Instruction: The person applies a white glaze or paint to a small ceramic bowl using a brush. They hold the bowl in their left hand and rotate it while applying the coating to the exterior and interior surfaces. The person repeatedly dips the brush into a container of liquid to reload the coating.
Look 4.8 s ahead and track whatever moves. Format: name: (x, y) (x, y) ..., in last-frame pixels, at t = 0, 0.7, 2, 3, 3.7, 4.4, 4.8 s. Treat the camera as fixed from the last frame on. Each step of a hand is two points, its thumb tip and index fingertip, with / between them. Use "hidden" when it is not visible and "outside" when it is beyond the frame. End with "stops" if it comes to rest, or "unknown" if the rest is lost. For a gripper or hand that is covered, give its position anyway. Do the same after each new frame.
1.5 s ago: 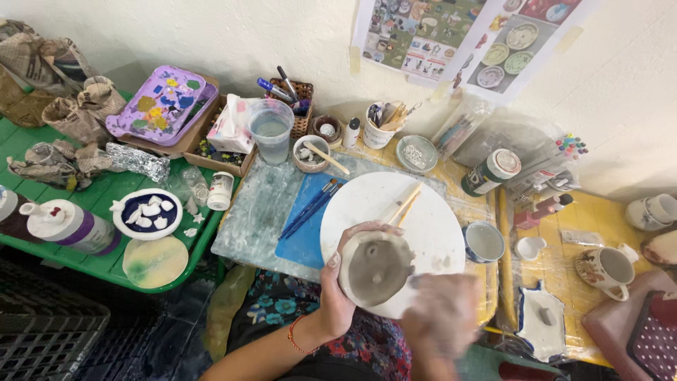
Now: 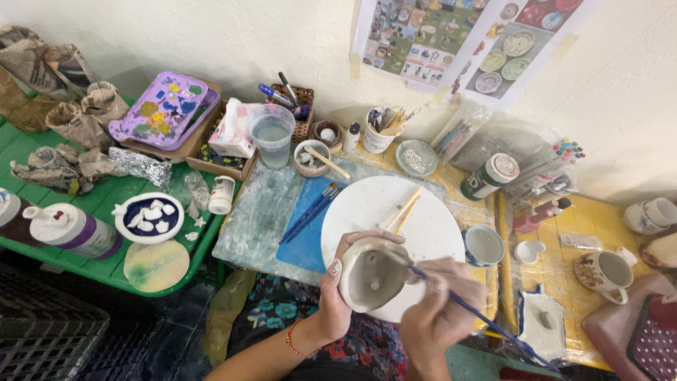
small gray clay bowl: (373, 275) (375, 275) (369, 265) (359, 263) (369, 272) stops
blue-handled paintbrush: (476, 315) (451, 324) (414, 322) (507, 242) (415, 343) (410, 343) (418, 336)
left hand: (335, 256)/(380, 238) (339, 256)/(382, 238) (334, 241)/(380, 231) (316, 245)/(362, 229) (329, 249)/(375, 229) stops
right hand: (443, 280)/(436, 282) (440, 300)/(434, 292) (394, 313)/(396, 310) (495, 239)/(502, 243) (395, 318)/(392, 311) (393, 325)/(389, 310) (411, 328)/(390, 313)

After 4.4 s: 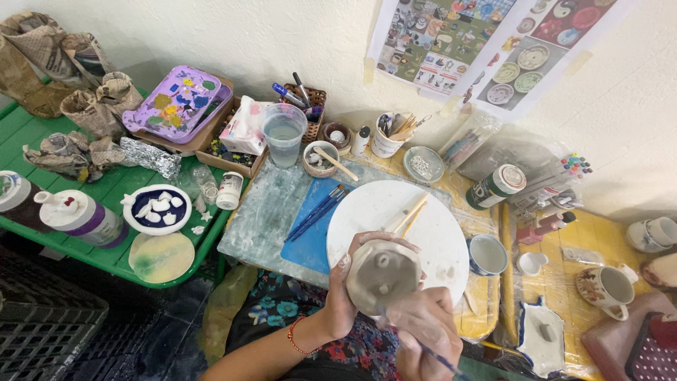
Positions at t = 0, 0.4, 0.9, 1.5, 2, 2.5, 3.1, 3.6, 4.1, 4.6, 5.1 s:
small gray clay bowl: (383, 277) (382, 276) (384, 278) (385, 276) (386, 272) (386, 277) (377, 267) (357, 253) (338, 249) (351, 264) (352, 265)
blue-handled paintbrush: (423, 347) (432, 340) (450, 350) (443, 353) (442, 315) (456, 358) (565, 315) (475, 276) (442, 245) (442, 245) hidden
gray lump of clay: hidden hidden hidden hidden hidden hidden hidden hidden (385, 266) (408, 259) (428, 232)
left hand: (345, 250)/(390, 238) (346, 248)/(390, 238) (346, 248)/(392, 239) (348, 247)/(393, 238) (350, 240)/(394, 234) (350, 241)/(395, 236) (341, 234)/(389, 226) (335, 257)/(348, 219) (318, 259)/(315, 225) (368, 294)/(316, 232) (373, 294)/(318, 235)
right hand: (406, 328)/(400, 313) (425, 332)/(402, 317) (432, 334)/(408, 316) (420, 331)/(399, 316) (436, 309)/(432, 298) (450, 323)/(439, 316) (555, 308)/(529, 295) (476, 278)/(468, 264) (406, 289)/(425, 253) (406, 273)/(421, 249) (422, 243)/(430, 221)

